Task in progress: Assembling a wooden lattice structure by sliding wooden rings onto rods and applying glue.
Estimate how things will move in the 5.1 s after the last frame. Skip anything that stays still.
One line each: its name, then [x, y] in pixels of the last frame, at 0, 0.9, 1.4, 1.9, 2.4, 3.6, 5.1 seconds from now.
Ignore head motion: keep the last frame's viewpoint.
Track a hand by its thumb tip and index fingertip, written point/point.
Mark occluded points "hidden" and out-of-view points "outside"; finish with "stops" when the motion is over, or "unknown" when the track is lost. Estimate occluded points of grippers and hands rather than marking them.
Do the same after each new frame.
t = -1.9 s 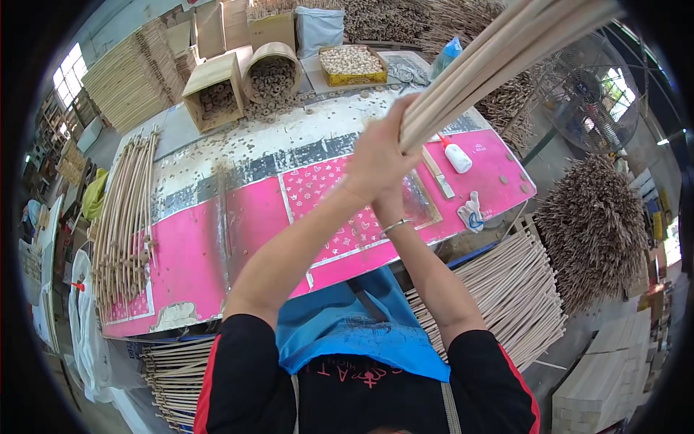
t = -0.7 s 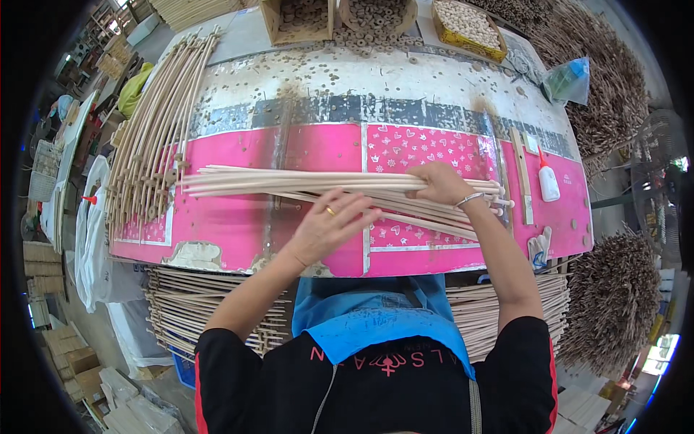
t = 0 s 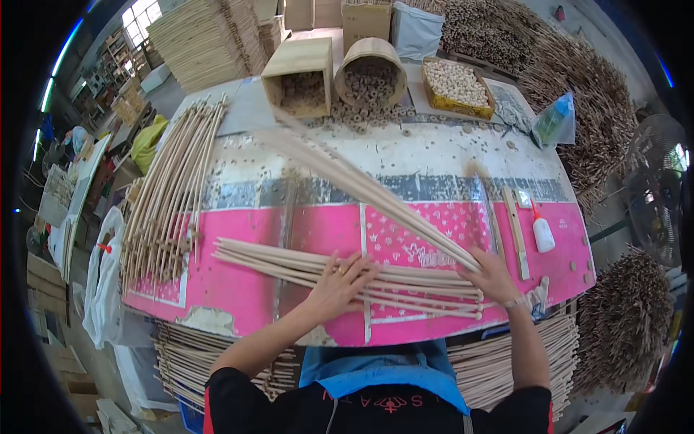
bunch of wooden rods: [374, 195] [483, 212] [420, 83] [419, 80] [418, 81] [432, 166] [395, 203]
handful of wooden rings: hidden hidden hidden [370, 103] [376, 105] [317, 164] [296, 185]
left hand: [363, 310]/[379, 268] [382, 90]/[374, 76] [380, 96]/[375, 90] [391, 113]/[384, 100] [390, 110]/[382, 102] [308, 153]/[315, 148] [301, 177]/[296, 165]
right hand: [461, 274]/[465, 262] [499, 303]/[501, 300] [403, 89]/[416, 86] [410, 95]/[415, 97] [408, 94]/[416, 94] [483, 260]/[485, 251] [472, 282]/[471, 269]

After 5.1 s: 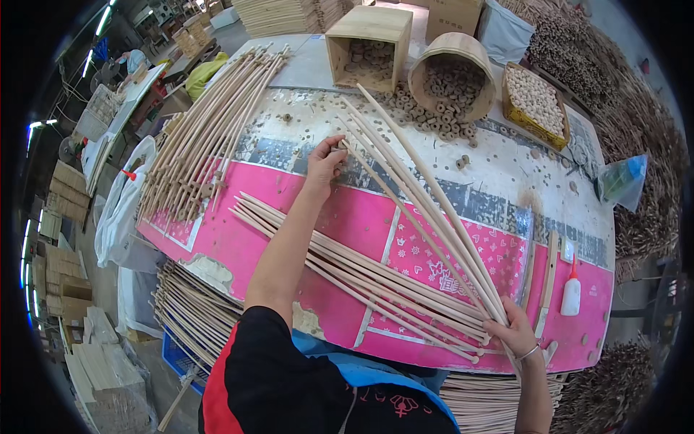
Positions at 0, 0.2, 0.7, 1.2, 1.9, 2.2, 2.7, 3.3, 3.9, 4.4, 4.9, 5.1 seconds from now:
bunch of wooden rods: [436, 212] [434, 213] [435, 220] [485, 198] [478, 182] [456, 185] [443, 183] [435, 189] [429, 186] [423, 146] [432, 155] [431, 158]
handful of wooden rings: [337, 158] [337, 161] [332, 156] [354, 134] [379, 110] [359, 118] [340, 135] [335, 141] [332, 145] [368, 162] [282, 118] [286, 118]
left hand: [345, 152]/[343, 137] [343, 152]/[342, 138] [338, 152]/[340, 139] [376, 126]/[370, 111] [389, 108]/[390, 108] [368, 111]/[370, 110] [343, 120]/[349, 113] [334, 121]/[346, 125] [331, 123]/[343, 126] [382, 143]/[391, 147] [287, 122]/[283, 117] [295, 117]/[291, 112]
right hand: [484, 325]/[488, 310] [485, 328]/[488, 312] [469, 343]/[475, 321] [491, 320]/[500, 302] [489, 305]/[497, 289] [477, 306]/[485, 290] [472, 311]/[479, 294] [467, 312]/[475, 296] [465, 308]/[474, 292] [460, 262]/[468, 246] [464, 238]/[469, 226] [466, 234]/[472, 226]

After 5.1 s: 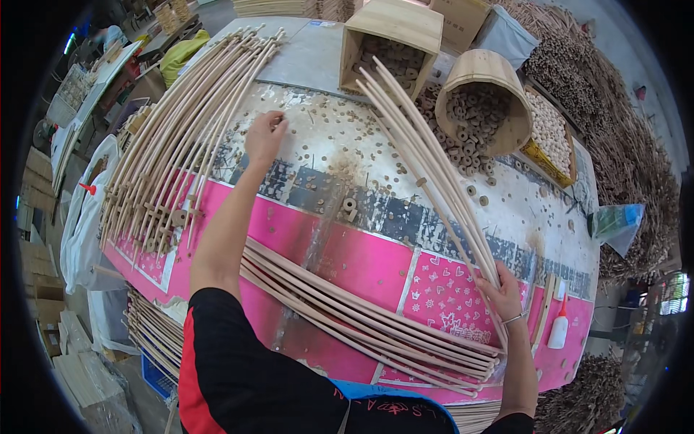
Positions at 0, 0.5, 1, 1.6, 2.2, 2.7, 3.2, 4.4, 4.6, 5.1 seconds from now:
bunch of wooden rods: [447, 193] [444, 201] [445, 204] [429, 211] [422, 215] [422, 218] [435, 165] [436, 256] [435, 258] [435, 272]
handful of wooden rings: [275, 123] [325, 151] [323, 145] [330, 150] [325, 147] [326, 147] [391, 169] [309, 171] [309, 173] [307, 180]
left hand: [288, 123]/[283, 116] [327, 127]/[336, 132] [342, 143]/[338, 139] [341, 153]/[338, 140] [342, 147]/[340, 137] [337, 141]/[338, 135] [396, 166]/[400, 162] [307, 147]/[319, 157] stops
right hand: [477, 281]/[482, 272] [484, 321]/[482, 304] [475, 334]/[474, 314] [469, 337]/[468, 317] [466, 335]/[468, 321] [460, 333]/[462, 324] [475, 283]/[477, 267] [467, 363]/[462, 348] [465, 368]/[460, 352] [464, 374]/[454, 363]

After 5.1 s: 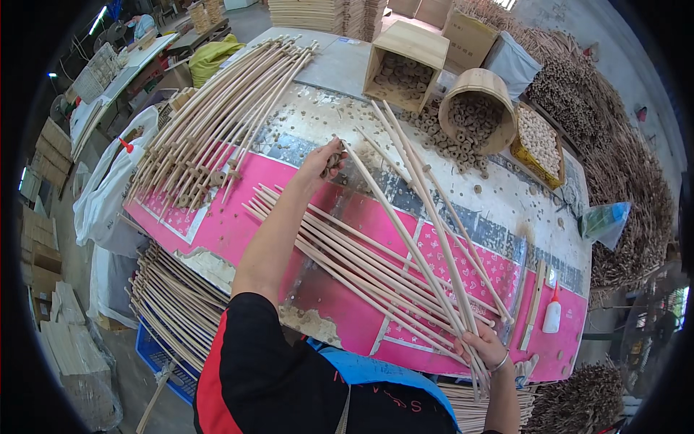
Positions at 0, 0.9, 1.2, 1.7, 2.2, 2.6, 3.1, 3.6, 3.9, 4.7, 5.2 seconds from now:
bunch of wooden rods: [436, 239] [444, 230] [440, 231] [450, 177] [461, 188] [448, 215] [445, 218] [434, 192] [486, 188] [496, 225] [460, 226]
handful of wooden rings: [333, 162] [327, 162] [327, 163] [361, 159] [335, 165] [323, 162] [325, 157] [391, 188] [408, 167] [420, 153] [377, 152]
left hand: [336, 137]/[342, 148] [333, 138]/[340, 148] [333, 143]/[340, 151] [387, 163]/[386, 160] [346, 154]/[345, 150] [330, 143]/[331, 140] [335, 147]/[335, 141] [405, 190]/[410, 179] [422, 169]/[422, 165] [432, 142]/[434, 140] [386, 130]/[389, 133]
right hand: [463, 334]/[453, 327] [467, 328]/[459, 319] [466, 329]/[460, 320] [483, 261]/[483, 257] [483, 284]/[480, 277] [470, 317]/[465, 308] [468, 321]/[465, 312] [459, 267]/[456, 261] [497, 268]/[494, 259] [497, 320]/[493, 309] [481, 341]/[477, 327]

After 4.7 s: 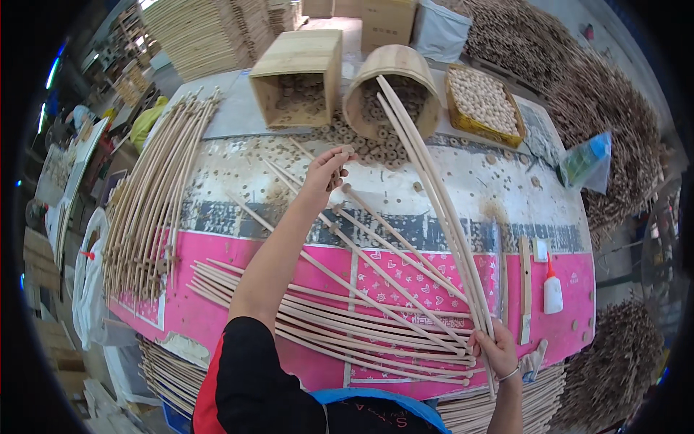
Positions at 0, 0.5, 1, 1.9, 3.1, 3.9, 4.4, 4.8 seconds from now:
bunch of wooden rods: [450, 222] [400, 242] [386, 247] [354, 229] [351, 229] [460, 209] [372, 252] [364, 265]
handful of wooden rings: [337, 171] [291, 189] [286, 198] [266, 226] [272, 214] [397, 178] [288, 174] [280, 199]
left hand: [345, 155]/[350, 149] [291, 163]/[298, 163] [279, 172]/[287, 175] [263, 196]/[270, 205] [284, 202]/[281, 185] [412, 183]/[408, 175] [302, 164]/[304, 153] [292, 189]/[292, 172]
right hand: [477, 332]/[472, 317] [463, 359]/[457, 343] [449, 358]/[444, 342] [429, 273]/[425, 254] [401, 278]/[400, 268] [489, 317]/[486, 303] [466, 350]/[463, 333] [454, 347]/[451, 333]

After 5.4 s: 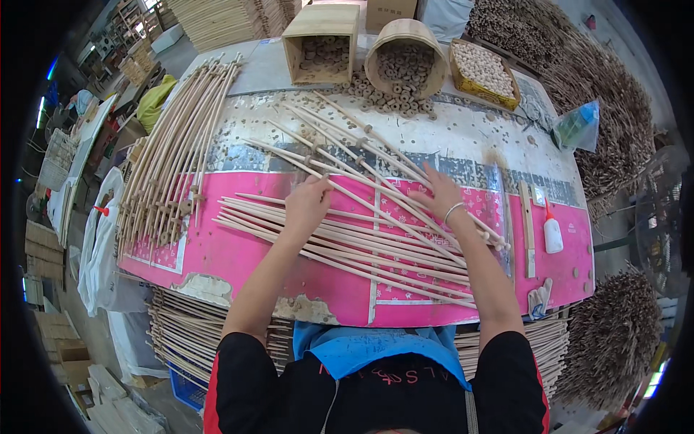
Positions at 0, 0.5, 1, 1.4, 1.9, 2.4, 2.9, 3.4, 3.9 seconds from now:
bunch of wooden rods: [380, 179] [373, 178] [389, 166] [370, 160] stops
handful of wooden rings: hidden hidden hidden hidden [288, 229] [286, 279] [284, 275] [269, 214] [275, 179]
small bunch of wooden rods: hidden hidden hidden hidden [358, 236] [362, 227] [352, 204] [394, 175] [412, 177]
left hand: [328, 195]/[328, 191] [342, 221]/[346, 217] [338, 223]/[344, 220] [341, 219]/[347, 214] [298, 211]/[303, 204] [284, 255]/[295, 251] [280, 260]/[291, 246] [262, 189]/[268, 180] [261, 158]/[277, 150]
right hand: [413, 191]/[424, 162] [400, 219]/[400, 187] [416, 181]/[417, 145] [412, 204]/[419, 156] [412, 263]/[411, 241] [404, 253]/[408, 224] [408, 244]/[408, 239] [449, 252]/[448, 245] [462, 257]/[467, 253]

